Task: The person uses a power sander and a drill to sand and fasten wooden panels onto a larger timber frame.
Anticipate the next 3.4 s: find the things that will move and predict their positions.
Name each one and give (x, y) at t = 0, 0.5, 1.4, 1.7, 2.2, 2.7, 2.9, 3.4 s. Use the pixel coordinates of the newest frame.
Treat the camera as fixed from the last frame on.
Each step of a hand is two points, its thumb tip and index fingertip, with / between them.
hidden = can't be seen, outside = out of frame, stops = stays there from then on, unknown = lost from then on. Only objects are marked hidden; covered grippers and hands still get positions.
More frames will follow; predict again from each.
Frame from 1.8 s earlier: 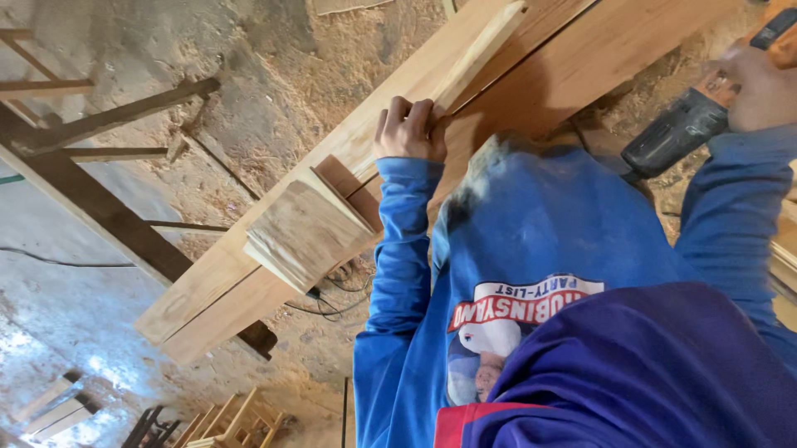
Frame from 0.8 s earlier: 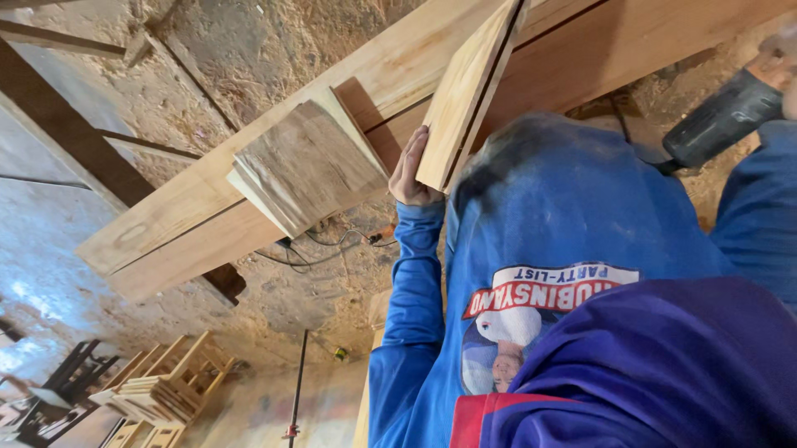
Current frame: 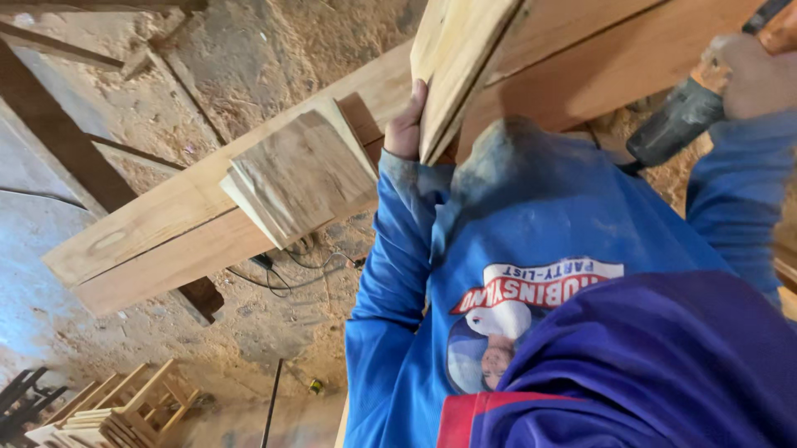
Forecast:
orange and black power sander: (706, 90) (704, 91) (569, 144) (530, 161) (560, 169) (676, 88) (685, 95) (705, 137)
pale wooden panel: (463, 56) (476, 67) (178, 229) (169, 263) (193, 231) stops
dark-grained wooden panel: (305, 171) (305, 171) (305, 171) (305, 171) (305, 171) (336, 145) (356, 134) (512, 69)
left hand: (418, 88)/(447, 85) (433, 97)/(463, 93) (181, 266)/(205, 271) (177, 284)/(199, 295) (274, 190)/(228, 212) (316, 164)/(281, 179) (326, 153)/(302, 157) (457, 85)/(436, 81)
right hand: (728, 57)/(725, 60) (720, 56)/(723, 44) (284, 196)/(276, 186) (213, 257)/(203, 249) (301, 201)/(293, 190) (669, 46)/(670, 30) (699, 52)/(700, 36) (724, 108)/(727, 105)

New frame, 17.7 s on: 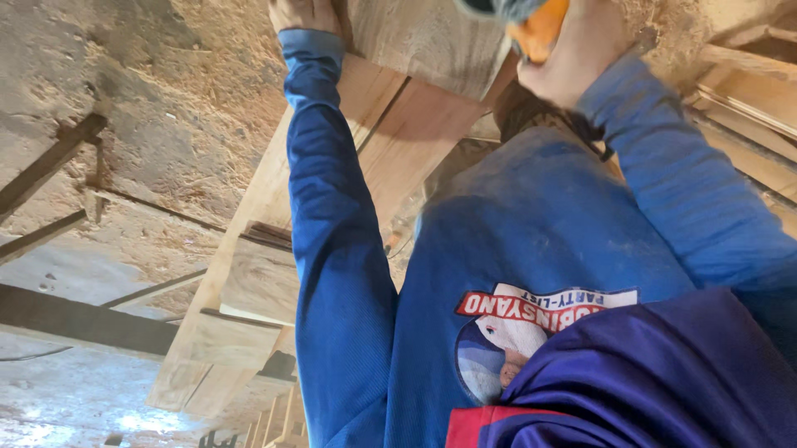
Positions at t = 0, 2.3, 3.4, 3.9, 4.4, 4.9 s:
orange and black power sander: (538, 31) (606, 59) outside (564, 10) outside outside
dark-grained wooden panel: (430, 31) (407, 39) (444, 34) (431, 42) (449, 34) (434, 33)
left hand: outside (351, 64)/(345, 75) (397, 88)/(348, 57) (389, 97)/(349, 89) (411, 76)/(367, 85) (424, 80)/(362, 91)
right hand: (525, 62)/(554, 6) (587, 42)/outside outside (557, 8)/outside outside outside

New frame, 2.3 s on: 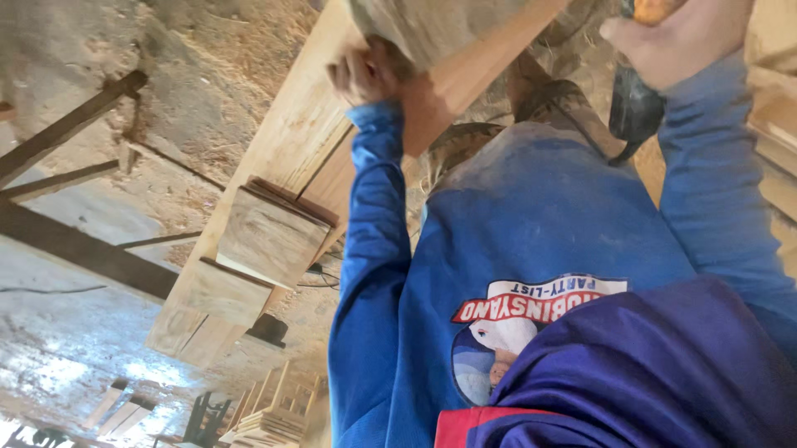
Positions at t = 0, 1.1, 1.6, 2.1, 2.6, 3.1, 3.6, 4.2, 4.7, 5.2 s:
orange and black power sander: (643, 62) outside (607, 5) outside outside outside (517, 6) outside outside outside
dark-grained wooden panel: (436, 22) (475, 21) (462, 28) (480, 21) (464, 20) (479, 22) (481, 34) (477, 22) (482, 13) outside
left hand: (376, 43)/(368, 53) (420, 72)/(374, 35) (411, 82)/(371, 68) (435, 62)/(389, 67) (448, 67)/(384, 73) (459, 83)/(407, 74) (477, 93)/(441, 80) (468, 99)/(439, 90) (467, 100)/(441, 94) (449, 45)/(430, 41)
right hand: (624, 42)/outside outside (599, 2)/outside outside outside outside (518, 40)/outside outside outside outside

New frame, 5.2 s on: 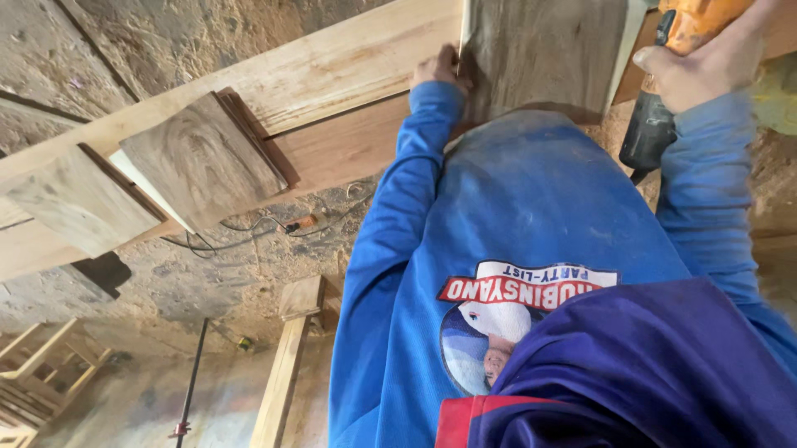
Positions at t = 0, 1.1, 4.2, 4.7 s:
orange and black power sander: (673, 62) (706, 126) (608, 167) (586, 161)
left hand: (469, 71)/(455, 58) (480, 4)/(459, 2) unknown
right hand: (659, 62)/(733, 2) (676, 128)/outside (592, 158)/(622, 145) (571, 185)/(626, 149)

